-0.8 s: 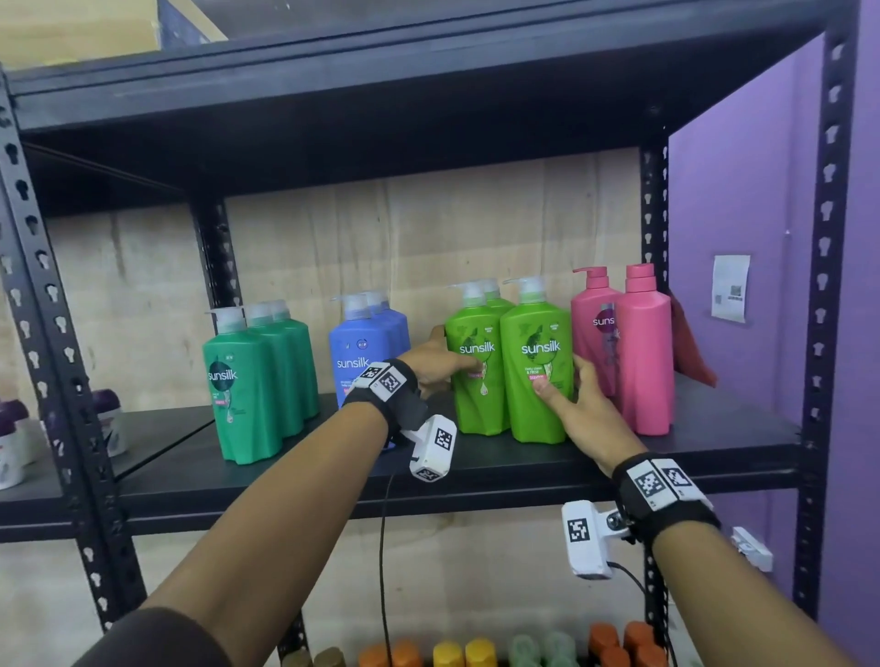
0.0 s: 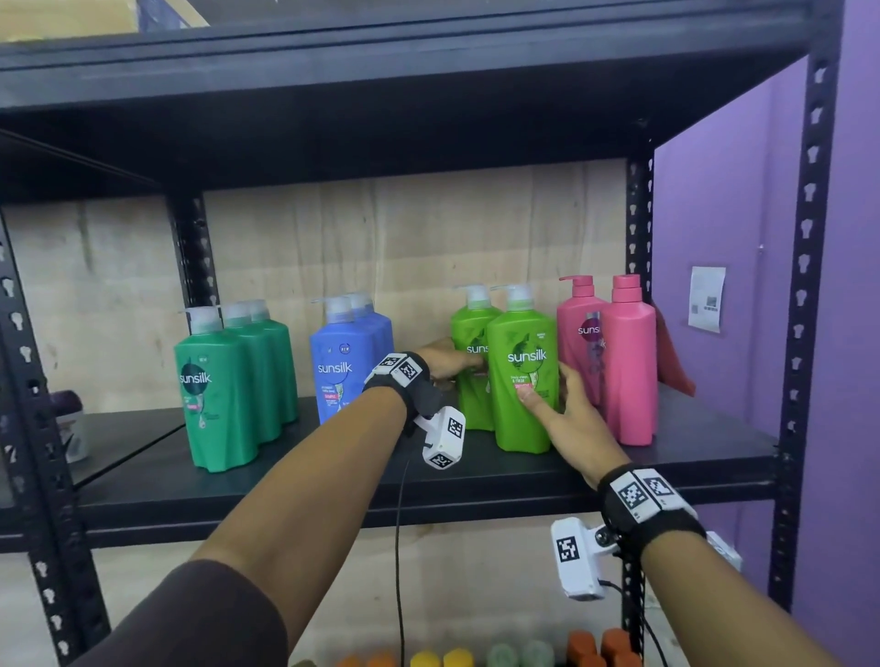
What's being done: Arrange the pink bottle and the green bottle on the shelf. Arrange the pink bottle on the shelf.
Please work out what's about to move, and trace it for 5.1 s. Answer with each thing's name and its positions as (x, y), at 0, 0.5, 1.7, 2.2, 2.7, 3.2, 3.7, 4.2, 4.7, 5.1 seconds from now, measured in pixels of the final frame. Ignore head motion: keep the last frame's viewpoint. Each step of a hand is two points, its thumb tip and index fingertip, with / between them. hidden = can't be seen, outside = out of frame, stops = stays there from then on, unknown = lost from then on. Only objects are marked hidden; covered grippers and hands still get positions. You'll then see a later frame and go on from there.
light green Sunsilk pump bottle: (523, 375) (524, 375) (488, 374) (487, 375) (495, 365) stops
light green Sunsilk pump bottle: (473, 363) (475, 364) hidden hidden hidden hidden hidden hidden (773, 335) (773, 335)
pink Sunsilk pump bottle: (630, 367) (630, 367) (630, 367) (630, 367) (630, 367) (630, 367) (631, 365) (677, 362) (691, 359) (688, 357)
left hand: (491, 364)/(488, 366) (497, 361)/(498, 366) (483, 385)/(474, 369) (483, 385)/(473, 369) (471, 408)/(459, 393) (549, 375)/(532, 394) (565, 366)/(548, 384) (606, 343)/(587, 359) (607, 325)/(576, 321) (618, 320)/(564, 302)
right hand: (519, 387)/(544, 359) (517, 393)/(542, 359) (498, 416)/(512, 376) (497, 415)/(513, 378) (518, 428)/(519, 411) (629, 399)/(625, 402) (613, 376)/(657, 307) (662, 378)/(723, 309) (676, 383)/(731, 330) (678, 380)/(730, 330)

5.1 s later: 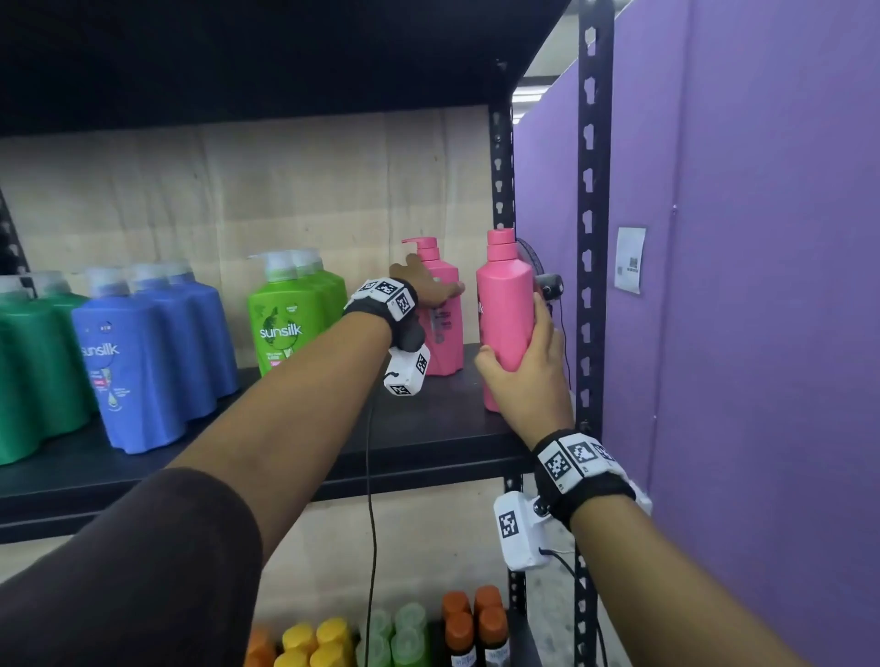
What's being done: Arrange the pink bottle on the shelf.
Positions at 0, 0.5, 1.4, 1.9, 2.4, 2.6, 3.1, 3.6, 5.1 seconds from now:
pink Sunsilk pump bottle: (506, 325) (508, 325) (507, 327) (496, 334) (443, 333) (435, 333) stops
left hand: (460, 285)/(415, 266) (448, 296)/(416, 270) (450, 304)/(416, 270) (444, 310)/(397, 269) (459, 370)/(407, 332) (454, 369)/(417, 338) (464, 396)/(425, 345) (462, 391)/(422, 350) (446, 399)/(425, 362)
right hand: (488, 350)/(542, 294) (487, 349)/(541, 296) (487, 347)/(540, 294) (488, 348)/(517, 319) (465, 342)/(471, 328) (451, 351)/(457, 345) (458, 356)/(464, 339) (452, 362)/(473, 336) (414, 233)/(412, 230)

